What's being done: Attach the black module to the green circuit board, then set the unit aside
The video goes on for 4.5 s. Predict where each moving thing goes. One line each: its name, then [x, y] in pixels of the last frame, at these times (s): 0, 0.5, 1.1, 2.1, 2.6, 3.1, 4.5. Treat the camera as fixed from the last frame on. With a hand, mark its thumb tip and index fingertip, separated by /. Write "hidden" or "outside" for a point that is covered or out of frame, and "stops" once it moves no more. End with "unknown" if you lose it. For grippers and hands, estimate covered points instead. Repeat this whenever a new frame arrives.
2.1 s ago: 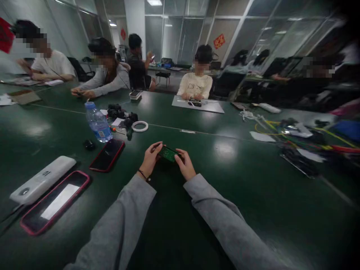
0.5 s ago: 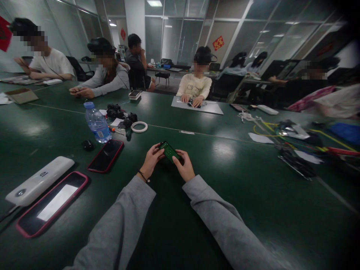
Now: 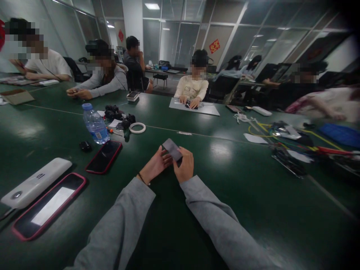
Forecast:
black module: [173, 151] [163, 153] [162, 156] [162, 154] [159, 156] [162, 155] [175, 152]
left hand: [161, 147]/[170, 150] [155, 144]/[169, 148] [154, 144]/[167, 148] [155, 145]/[166, 147] [155, 145]/[166, 147] stops
right hand: [176, 159]/[177, 150] [168, 167]/[160, 156] [159, 169]/[168, 151] [158, 161]/[166, 148] [160, 161]/[163, 151] [162, 160]/[165, 149] [168, 157]/[178, 149]

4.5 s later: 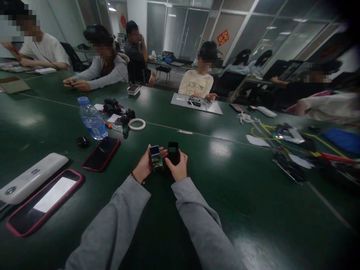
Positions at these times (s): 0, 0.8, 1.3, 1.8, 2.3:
green circuit board: [156, 158] [156, 158] [155, 157] [156, 156] [151, 153]
black module: [174, 154] hidden hidden [308, 211] [308, 211]

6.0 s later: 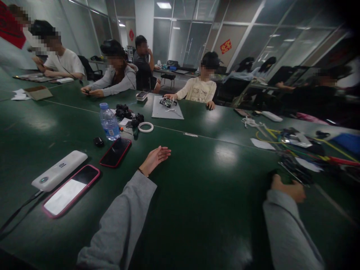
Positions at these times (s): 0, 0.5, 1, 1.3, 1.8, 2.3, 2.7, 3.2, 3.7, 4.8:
black module: hidden [171, 159] [176, 158] [176, 160] [173, 159] [180, 155] [171, 154] [170, 155] [169, 154] [177, 153]
left hand: [161, 147]/[167, 149] [165, 149]/[167, 145] [168, 155]/[168, 146] [167, 154]/[168, 147] [166, 153]/[165, 145] [167, 150]/[164, 141] [164, 146]/[174, 149] [159, 145]/[173, 148] [160, 145]/[174, 147] [174, 159]/[172, 150]

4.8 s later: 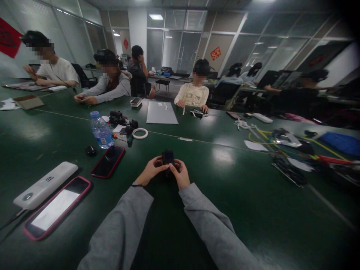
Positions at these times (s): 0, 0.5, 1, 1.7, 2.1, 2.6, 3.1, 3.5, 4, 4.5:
black module: [168, 161] [166, 161] [166, 162] [155, 166] [156, 166] [157, 167] stops
left hand: [167, 166]/[166, 156] [164, 164]/[163, 155] [163, 166]/[162, 156] [146, 154]/[160, 156] stops
right hand: [171, 165]/[174, 161] [171, 165]/[173, 159] [170, 166]/[172, 161] [161, 167]/[164, 164] [155, 174]/[162, 158] [157, 172]/[161, 160] [157, 172]/[160, 162] [159, 171]/[160, 162] stops

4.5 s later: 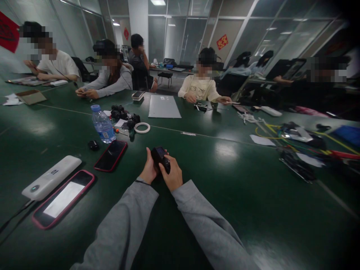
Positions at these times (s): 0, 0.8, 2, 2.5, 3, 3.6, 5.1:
green circuit board: hidden [155, 157] [157, 159] [158, 159] [159, 159] [161, 153] hidden
black module: [161, 159] [165, 158] [220, 157] [251, 171] [307, 197] stops
right hand: [162, 164]/[165, 156] [166, 162]/[169, 154] [218, 160]/[227, 157] unknown

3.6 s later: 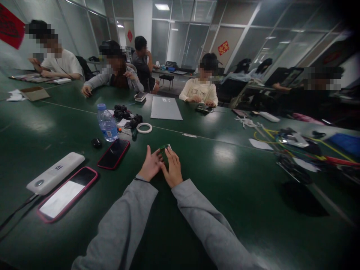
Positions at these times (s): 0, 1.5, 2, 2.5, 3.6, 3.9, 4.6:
green circuit board: [165, 152] hidden hidden hidden [172, 157] [177, 154] [173, 156]
black module: [303, 199] [303, 199] hidden hidden [177, 162] [182, 160] [178, 162]
left hand: [151, 146]/[164, 148] [159, 150]/[164, 148] [158, 150]/[163, 148] [158, 149]/[163, 148] [163, 151]/[163, 146] stops

